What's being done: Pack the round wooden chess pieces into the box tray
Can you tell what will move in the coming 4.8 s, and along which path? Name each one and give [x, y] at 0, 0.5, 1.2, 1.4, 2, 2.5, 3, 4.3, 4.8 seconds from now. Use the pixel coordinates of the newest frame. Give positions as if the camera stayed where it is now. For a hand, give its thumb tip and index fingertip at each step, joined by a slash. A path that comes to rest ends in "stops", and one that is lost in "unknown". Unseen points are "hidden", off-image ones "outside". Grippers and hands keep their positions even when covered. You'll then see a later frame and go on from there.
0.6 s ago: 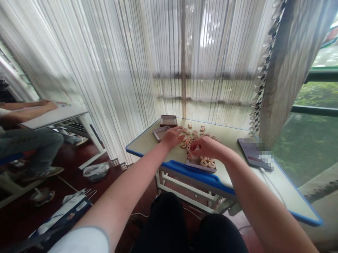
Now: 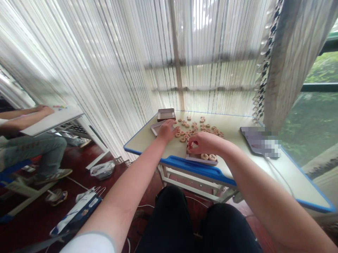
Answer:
left hand: [178, 126]/[178, 123] [173, 126]/[175, 118] [173, 127]/[179, 125] [173, 129]/[177, 127] [187, 123]/[186, 124] [183, 126]/[185, 126] [185, 123]/[187, 121] [192, 133]/[189, 128] [190, 131]/[191, 125]
right hand: [191, 150]/[190, 148] [192, 150]/[190, 146] [198, 123]/[197, 124] [207, 119]/[206, 119] [210, 119]/[209, 119] [206, 120]/[205, 120] [207, 120]/[207, 121] [192, 128]/[191, 124] [194, 124]/[192, 123]

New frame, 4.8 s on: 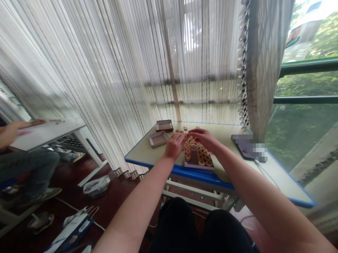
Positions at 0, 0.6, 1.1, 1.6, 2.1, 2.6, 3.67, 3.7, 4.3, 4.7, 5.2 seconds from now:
round wooden chess piece with red character: hidden [186, 136] [189, 137] [193, 155] [190, 161] [190, 162] hidden hidden hidden hidden [189, 162]
left hand: [187, 139]/[188, 134] [186, 139]/[187, 135] [185, 138]/[186, 134] [183, 137]/[182, 133] [183, 137]/[182, 133] [175, 133]/[170, 124] [174, 136]/[175, 130] [174, 136]/[176, 130] [182, 143]/[185, 142] stops
right hand: [191, 133]/[189, 132] [189, 137]/[187, 134] [190, 138]/[189, 135] [194, 159]/[193, 155] [191, 164]/[188, 162] [190, 164]/[187, 162] [189, 168]/[187, 165] [189, 168]/[187, 165] [190, 168]/[188, 164] [191, 167]/[188, 161] [217, 134]/[216, 128]

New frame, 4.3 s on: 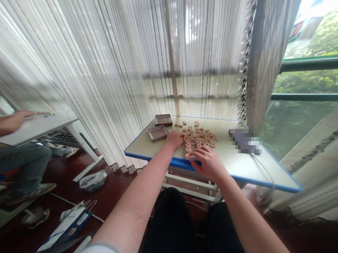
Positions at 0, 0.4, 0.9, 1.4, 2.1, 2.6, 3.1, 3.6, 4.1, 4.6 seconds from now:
right hand: [191, 160]/[189, 157] [193, 159]/[190, 154] [217, 128]/[215, 123] [206, 134]/[206, 135] [208, 136]/[208, 136] stops

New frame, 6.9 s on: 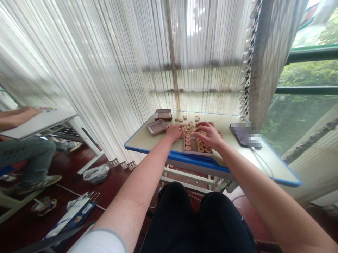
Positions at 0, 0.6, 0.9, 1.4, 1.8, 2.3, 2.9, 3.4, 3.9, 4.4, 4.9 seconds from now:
round wooden chess piece with red character: hidden [181, 129] [181, 126] [182, 126] [183, 124] [185, 124] [190, 127] [192, 137] stops
left hand: [184, 129]/[185, 128] [183, 130]/[183, 129] [182, 127]/[183, 125] [184, 127]/[183, 126] [184, 123]/[182, 123] [185, 121]/[185, 123] [180, 122]/[181, 123] [181, 124]/[180, 125] stops
right hand: [195, 133]/[195, 134] [198, 130]/[198, 131] [198, 131]/[198, 132] [199, 131]/[199, 131] [188, 126]/[187, 121] [188, 125]/[185, 121] [190, 127]/[191, 125] [192, 139]/[193, 137] [193, 139]/[192, 138] [193, 138]/[192, 137] [193, 134]/[193, 133]

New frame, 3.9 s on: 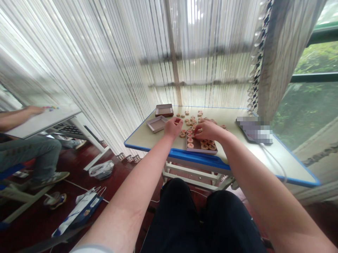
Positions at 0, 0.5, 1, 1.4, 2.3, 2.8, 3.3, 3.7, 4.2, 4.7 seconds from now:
left hand: [182, 120]/[182, 122] [182, 121]/[182, 122] [182, 121]/[182, 122] [182, 121]/[182, 122] [191, 115]/[192, 114] [192, 115]/[193, 115] [194, 116]/[196, 116] [195, 116]/[196, 116] [194, 118]/[196, 119] [190, 119]/[194, 119]
right hand: [195, 136]/[195, 134] [196, 135]/[195, 133] [195, 131]/[195, 130] [210, 120]/[210, 117] [206, 119]/[204, 118] [213, 116]/[212, 115] [215, 119]/[212, 117] [215, 121]/[214, 118] [212, 122]/[209, 120] [204, 120]/[201, 118]

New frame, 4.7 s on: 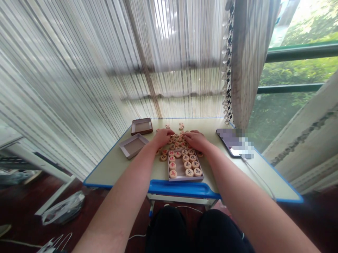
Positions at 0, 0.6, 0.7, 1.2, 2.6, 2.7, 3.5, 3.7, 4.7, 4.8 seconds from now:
left hand: [171, 135]/[175, 134] [181, 135]/[185, 133] [180, 135]/[184, 134] [172, 135]/[175, 134] [163, 130]/[167, 127] [161, 133]/[166, 130] [165, 139]/[171, 134] [180, 137]/[181, 138] [181, 134]/[179, 128] [182, 132]/[180, 128]
right hand: [185, 136]/[182, 134] [196, 134]/[192, 127] [201, 131]/[197, 124] [198, 132]/[196, 126] [195, 137]/[194, 132] [195, 138]/[195, 134] [195, 139]/[195, 138] [195, 139]/[194, 138] [182, 136]/[182, 133] [182, 135]/[182, 133]

